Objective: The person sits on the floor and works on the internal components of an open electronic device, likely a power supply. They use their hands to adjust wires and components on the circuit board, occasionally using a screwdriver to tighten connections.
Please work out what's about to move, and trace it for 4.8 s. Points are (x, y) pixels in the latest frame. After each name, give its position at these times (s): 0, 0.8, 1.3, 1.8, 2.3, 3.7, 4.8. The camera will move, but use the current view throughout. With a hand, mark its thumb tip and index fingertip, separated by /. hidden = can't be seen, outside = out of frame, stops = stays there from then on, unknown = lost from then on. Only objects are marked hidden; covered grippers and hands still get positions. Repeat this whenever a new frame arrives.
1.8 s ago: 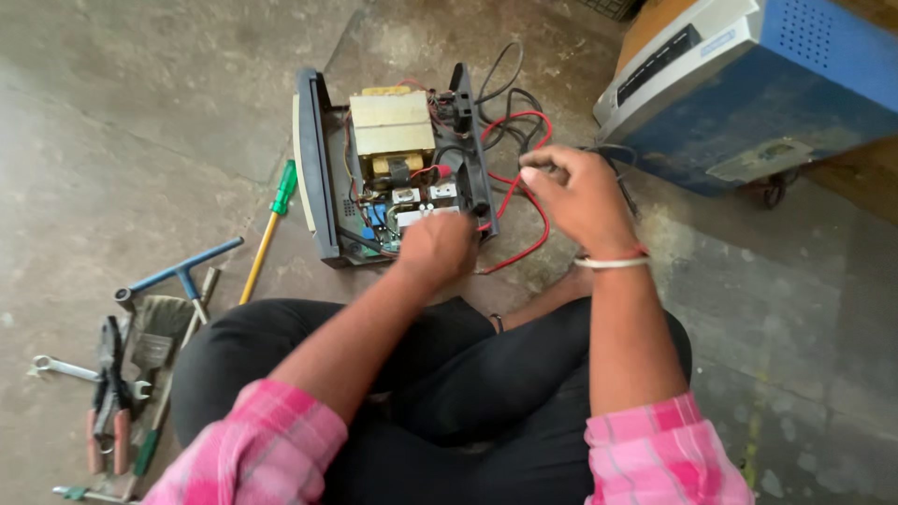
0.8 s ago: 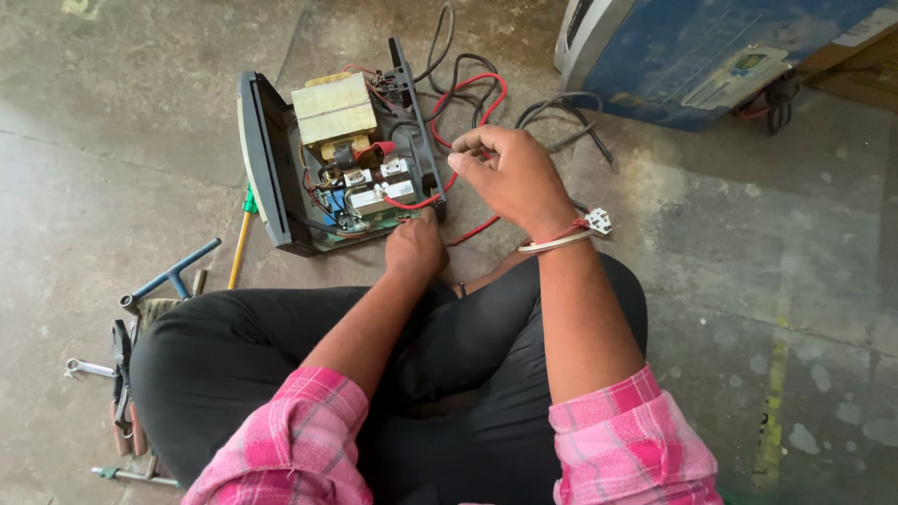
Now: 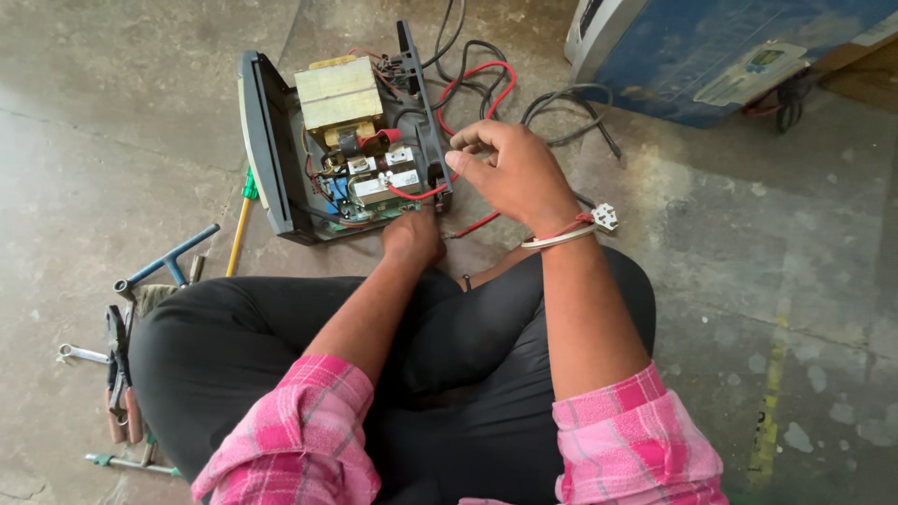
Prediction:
left hand: (433, 236)/(427, 213) (429, 224)/(431, 211) (423, 221)/(425, 219) (425, 232)/(436, 206) (433, 225)/(434, 220) (418, 226)/(404, 227) (286, 150)/(285, 149)
right hand: (451, 159)/(457, 146) (441, 173)/(448, 156) (434, 197)/(437, 182) (434, 198)/(437, 182) (435, 202)/(438, 186) (425, 214)/(430, 197) (416, 108)/(409, 129)

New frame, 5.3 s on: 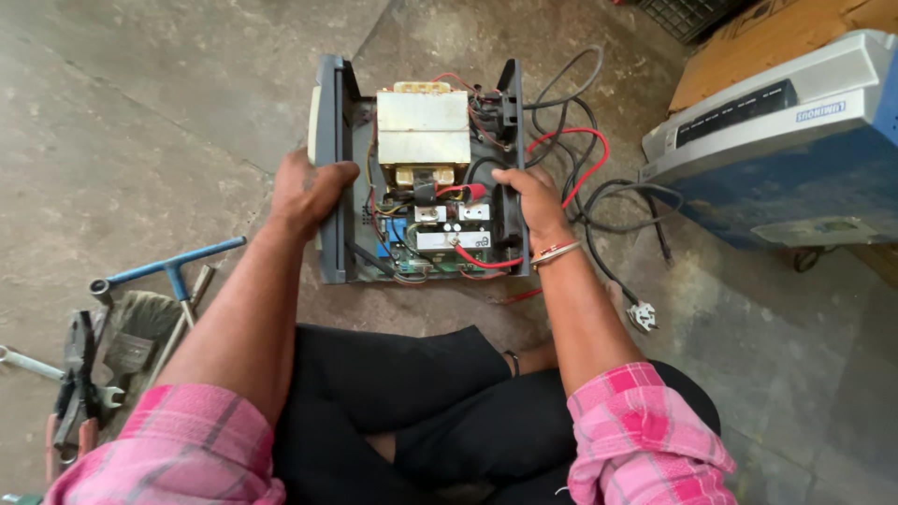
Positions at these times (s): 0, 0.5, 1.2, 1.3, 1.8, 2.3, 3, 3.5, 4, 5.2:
open inverter with transformer and attached cables: (420, 177) (426, 173) (431, 138) (428, 138) (411, 160) (420, 166) (395, 156) stops
left hand: (349, 168)/(339, 161) (354, 167)/(343, 159) (340, 135)/(331, 110) (338, 134)/(329, 109) (339, 147)/(318, 135) (349, 153)/(322, 146) (458, 270)/(458, 271) (487, 280)/(474, 263) (477, 264)/(460, 260) (468, 261)/(458, 256)
right hand: (501, 171)/(494, 168) (514, 174)/(512, 163) (538, 154)/(540, 129) (533, 156)/(538, 136) (504, 167)/(503, 165) (500, 170)/(498, 170) (604, 230)/(596, 193) (632, 219)/(642, 178) (619, 232)/(625, 191) (610, 225)/(616, 183)

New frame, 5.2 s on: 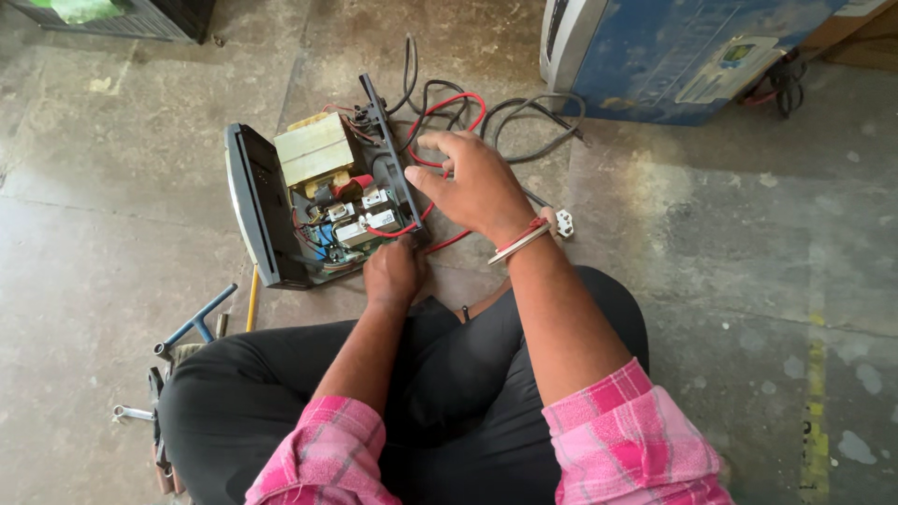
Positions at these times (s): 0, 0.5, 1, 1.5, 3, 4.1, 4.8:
left hand: (418, 251)/(412, 250) (421, 256)/(416, 260) (417, 250)/(417, 258) (424, 250)/(418, 251) (328, 213)/(337, 208) (352, 193)/(347, 188) (365, 204)/(356, 178)
right hand: (411, 177)/(425, 142) (413, 181)/(427, 145) (414, 186)/(428, 152) (420, 201)/(432, 175) (462, 204)/(465, 209) (379, 196)/(373, 194) (378, 199)/(374, 193)

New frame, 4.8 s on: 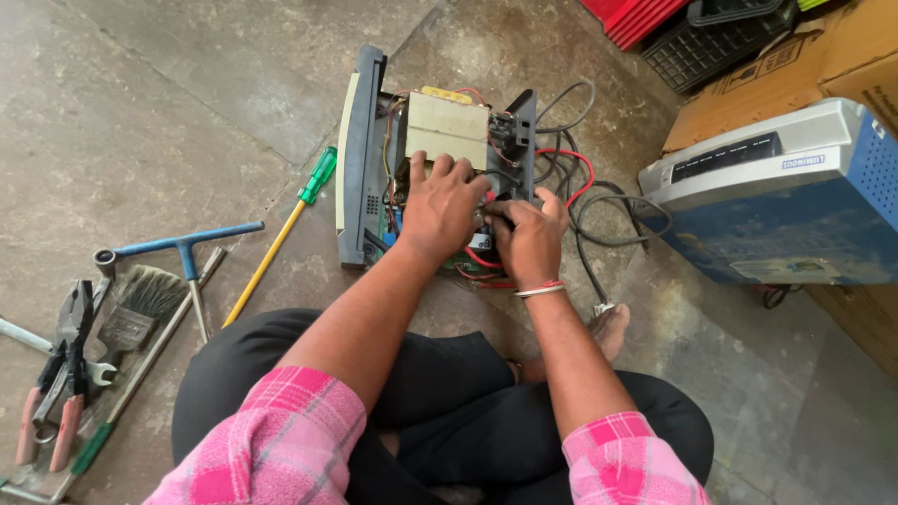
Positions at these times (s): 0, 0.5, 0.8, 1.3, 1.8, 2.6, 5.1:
right hand: (490, 218)/(490, 210) (494, 218)/(491, 211) (491, 217)/(493, 209) (487, 219)/(496, 211) (486, 220)/(496, 212) (484, 220)/(498, 210) (492, 199)/(503, 197)

